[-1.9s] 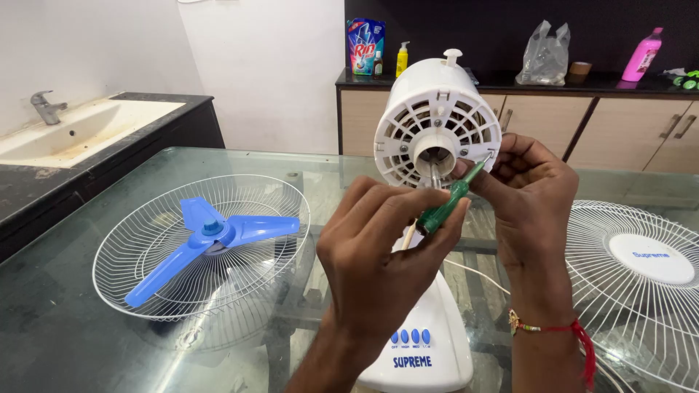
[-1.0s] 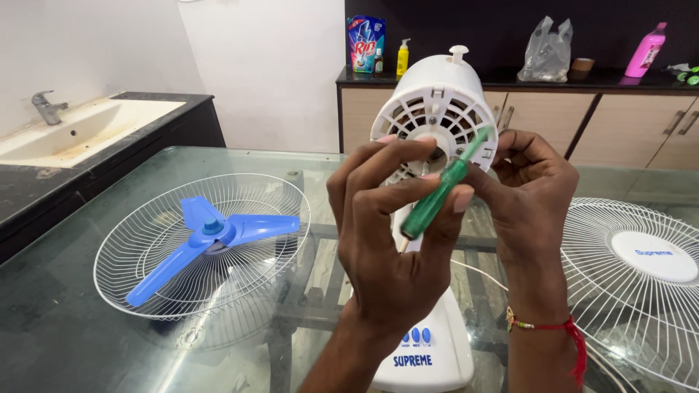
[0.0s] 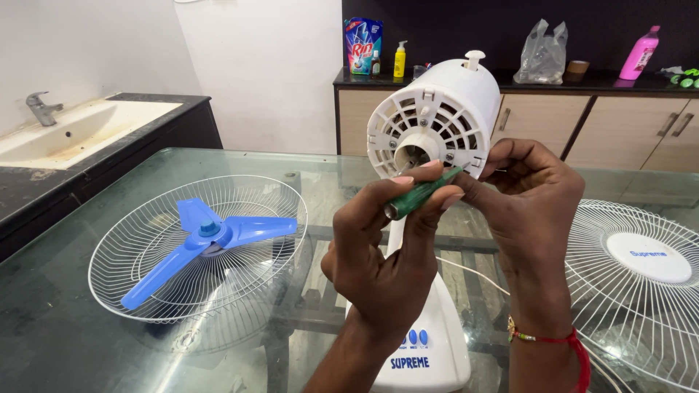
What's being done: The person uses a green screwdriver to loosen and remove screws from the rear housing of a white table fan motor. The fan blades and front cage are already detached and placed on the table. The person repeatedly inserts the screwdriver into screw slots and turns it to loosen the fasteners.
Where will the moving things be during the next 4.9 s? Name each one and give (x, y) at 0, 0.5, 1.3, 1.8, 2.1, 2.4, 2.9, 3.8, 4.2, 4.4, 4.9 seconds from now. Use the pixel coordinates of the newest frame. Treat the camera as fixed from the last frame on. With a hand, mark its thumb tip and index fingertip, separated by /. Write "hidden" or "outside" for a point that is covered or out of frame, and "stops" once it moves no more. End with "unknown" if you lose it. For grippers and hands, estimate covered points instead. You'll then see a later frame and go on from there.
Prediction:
white table fan motor head: (435, 124) (433, 125) (432, 127) (431, 127) (430, 126) (428, 125) (427, 125) (422, 127) (420, 126) (422, 126) (426, 125)
left hand: (448, 196)/(403, 178) (458, 193)/(411, 179) (447, 199)/(398, 183) (447, 200)/(401, 180) (449, 197)/(408, 174) (458, 197)/(412, 181) (460, 199)/(417, 189) (458, 196)/(418, 186) (451, 193)/(407, 182) stops
right hand: (456, 169)/(481, 154) (456, 168)/(482, 156) (451, 171)/(479, 156) (450, 174)/(478, 159) (453, 174)/(477, 151) (464, 173)/(484, 150) (451, 166)/(481, 149) (455, 160)/(508, 122) (446, 161)/(510, 121) (455, 160)/(508, 130) (461, 161)/(508, 155)

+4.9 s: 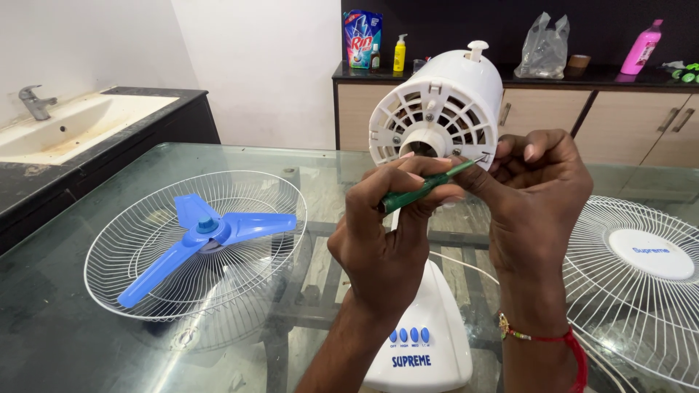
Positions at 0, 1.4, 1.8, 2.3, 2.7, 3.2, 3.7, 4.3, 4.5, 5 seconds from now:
green screwdriver: (430, 183) (455, 196) (452, 190) (459, 196) (468, 201) (466, 201) (421, 173) (439, 193) (445, 193) (572, 171)
left hand: (453, 187)/(415, 175) (484, 202)/(443, 195) (482, 191)/(441, 179) (487, 195)/(449, 184) (498, 203)/(459, 195) (500, 195)/(461, 187) (449, 180)/(406, 162) (470, 189)/(438, 175) (478, 194)/(447, 175) (395, 165)/(363, 99)
right hand: (470, 155)/(519, 149) (447, 155)/(510, 157) (468, 151)/(548, 140) (463, 149)/(523, 146) (451, 151)/(513, 157) (450, 153)/(514, 158) (496, 171)/(524, 151) (462, 191)/(497, 147) (467, 182)/(497, 155) (534, 141)/(567, 139)

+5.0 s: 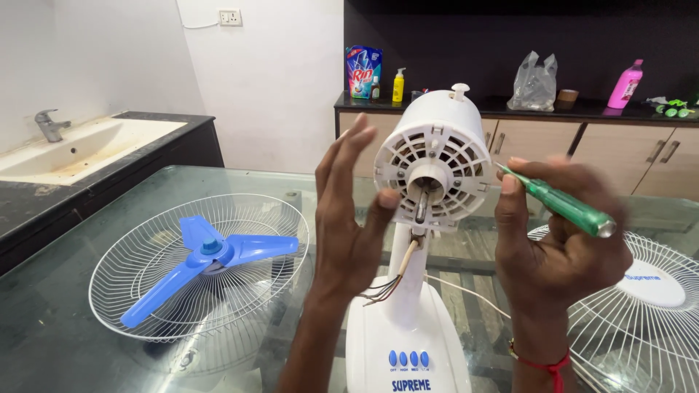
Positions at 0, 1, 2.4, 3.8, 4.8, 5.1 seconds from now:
green screwdriver: (557, 202) (548, 190) (526, 184) (519, 184) (510, 189) (503, 187)
left hand: (397, 194)/(368, 133) (410, 194)/(402, 141) (451, 154)/(431, 116) (458, 148)/(426, 112) (452, 148)/(425, 111) (449, 154)/(424, 123)
right hand: (522, 174)/(552, 173) (505, 174)/(622, 191) (507, 175)/(561, 188) (504, 171)/(547, 193) (493, 172)/(537, 195) (480, 173)/(528, 193)

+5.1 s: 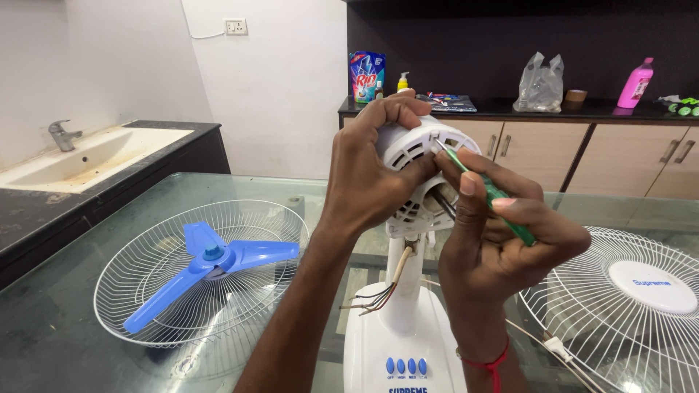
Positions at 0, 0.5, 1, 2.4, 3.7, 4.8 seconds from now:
green screwdriver: (489, 193) (489, 193) (486, 190) (493, 190) (486, 191) (474, 194)
left hand: (439, 160)/(413, 129) (429, 160)/(409, 132) (422, 154)/(406, 117) (430, 157)/(408, 126) (433, 162)/(416, 122) (427, 174)/(416, 135)
right hand: (467, 178)/(515, 198) (466, 177)/(512, 196) (465, 179)/(511, 194) (477, 175)/(520, 197) (464, 183)/(511, 198) (451, 185)/(496, 203)

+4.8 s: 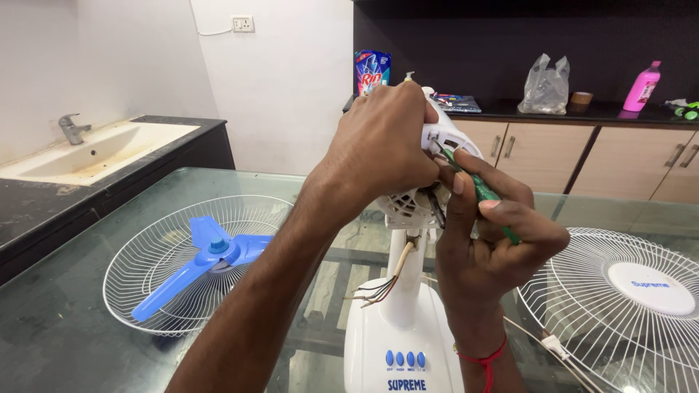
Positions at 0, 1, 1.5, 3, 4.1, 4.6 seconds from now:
green screwdriver: (479, 191) (560, 178) (532, 196) (515, 196) (598, 213) (504, 202)
white table fan motor head: (422, 160) (433, 158) (434, 155) (437, 155) (427, 161) (424, 166)
left hand: (433, 172)/(422, 132) (403, 182)/(383, 151) (397, 198)/(380, 181) (421, 205)/(390, 199) (413, 191)/(384, 163) (432, 171)/(419, 130)
right hand: (457, 182)/(501, 200) (526, 162)/(530, 157) (476, 183)/(485, 167) (460, 192)/(468, 174) (629, 220)/(587, 195) (490, 207)/(495, 191)

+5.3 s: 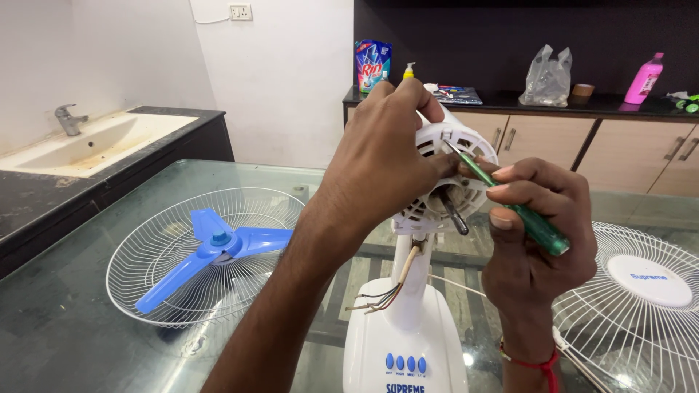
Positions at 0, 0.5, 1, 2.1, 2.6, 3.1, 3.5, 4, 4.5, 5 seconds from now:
green screwdriver: (510, 200) (508, 203) (511, 205) (504, 203) (522, 196) (509, 201) (565, 192) (570, 186) (559, 214) (528, 219)
white table fan motor head: (434, 159) (435, 159) (435, 161) (434, 161) (433, 160) (430, 158) (432, 162) (428, 160) (414, 160) (427, 158)
left hand: (457, 164)/(430, 121) (459, 162)/(425, 126) (460, 168)/(427, 139) (444, 159)/(425, 135) (446, 173)/(417, 134) (427, 178)/(400, 152) (427, 194)/(394, 165) (393, 194)/(378, 173) (429, 221)/(385, 159) (448, 247)/(400, 151)
right hand: (498, 205)/(503, 192) (482, 202)/(494, 187) (483, 204)/(496, 192) (476, 199)/(484, 194) (508, 195)/(512, 186) (482, 197)/(492, 192) (595, 189)/(554, 182) (604, 183)/(576, 183) (524, 206)/(596, 206) (504, 201)/(570, 219)

